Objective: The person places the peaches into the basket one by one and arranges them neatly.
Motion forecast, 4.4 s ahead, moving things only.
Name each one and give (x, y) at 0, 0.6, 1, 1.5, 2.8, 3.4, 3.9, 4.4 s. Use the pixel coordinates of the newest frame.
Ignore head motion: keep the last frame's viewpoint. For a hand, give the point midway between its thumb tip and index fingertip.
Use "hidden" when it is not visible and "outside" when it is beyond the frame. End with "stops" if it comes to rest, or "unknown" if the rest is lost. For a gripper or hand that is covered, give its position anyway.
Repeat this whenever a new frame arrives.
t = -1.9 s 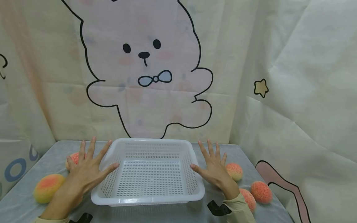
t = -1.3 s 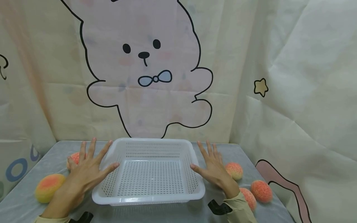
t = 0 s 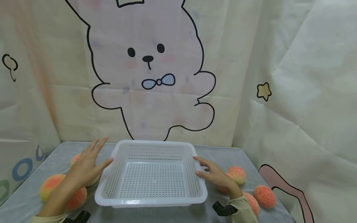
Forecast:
yellow peach with red blush: (53, 188) (53, 188) (53, 188) (53, 188) (53, 188) (54, 188) (48, 186) (51, 177)
left hand: (112, 148) (103, 151) (92, 152) (74, 159) (60, 182) (59, 182) (50, 177) (53, 169)

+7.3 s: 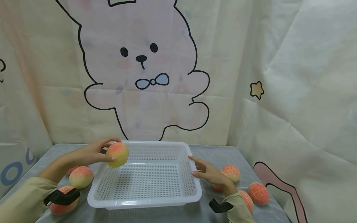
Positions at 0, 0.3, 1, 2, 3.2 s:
yellow peach with red blush: (117, 155) (123, 154) (132, 155) (127, 164) (126, 164)
left hand: (120, 151) (127, 152) (136, 155) (130, 164) (119, 150)

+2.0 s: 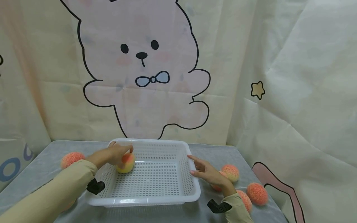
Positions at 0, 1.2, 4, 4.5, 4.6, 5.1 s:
speckled pink peach: (68, 205) (68, 205) (63, 196) (60, 188) (60, 186) (60, 178)
left hand: (129, 163) (118, 148) (66, 189) unknown

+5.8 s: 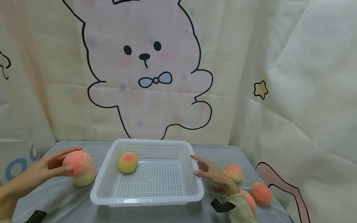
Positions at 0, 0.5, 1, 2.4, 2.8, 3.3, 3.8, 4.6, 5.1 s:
speckled pink peach: (78, 164) (98, 157) (113, 157) (122, 165) (122, 167) (122, 173) (122, 177) (123, 180) (123, 180)
left hand: (77, 157) (98, 152) (116, 154) (127, 163) (128, 166) (127, 172) (126, 177) (126, 178) (125, 170)

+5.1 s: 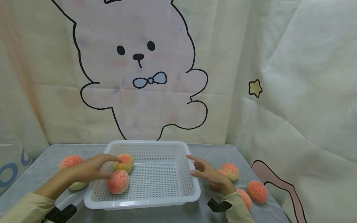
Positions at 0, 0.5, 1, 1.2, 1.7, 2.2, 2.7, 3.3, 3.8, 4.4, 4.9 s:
speckled pink peach: (72, 164) (72, 164) (72, 164) (72, 164) (72, 164) (72, 164) (72, 164) (73, 164) (71, 164) (64, 161) (61, 155)
left hand: (120, 172) (117, 165) (107, 159) (100, 155) (77, 152) (70, 151) (68, 154) (71, 157) (73, 159) (64, 156) (59, 151)

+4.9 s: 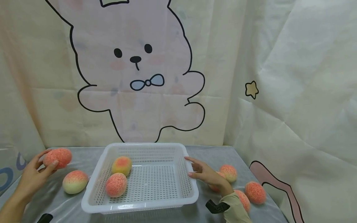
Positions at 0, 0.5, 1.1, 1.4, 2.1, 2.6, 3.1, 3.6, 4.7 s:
speckled pink peach: (57, 159) (62, 151) (76, 144) (82, 143) (99, 141) (116, 140) (135, 149) (140, 157) (140, 166)
left hand: (56, 154) (60, 149) (74, 140) (83, 139) (101, 138) (119, 138) (139, 147) (145, 156) (144, 163)

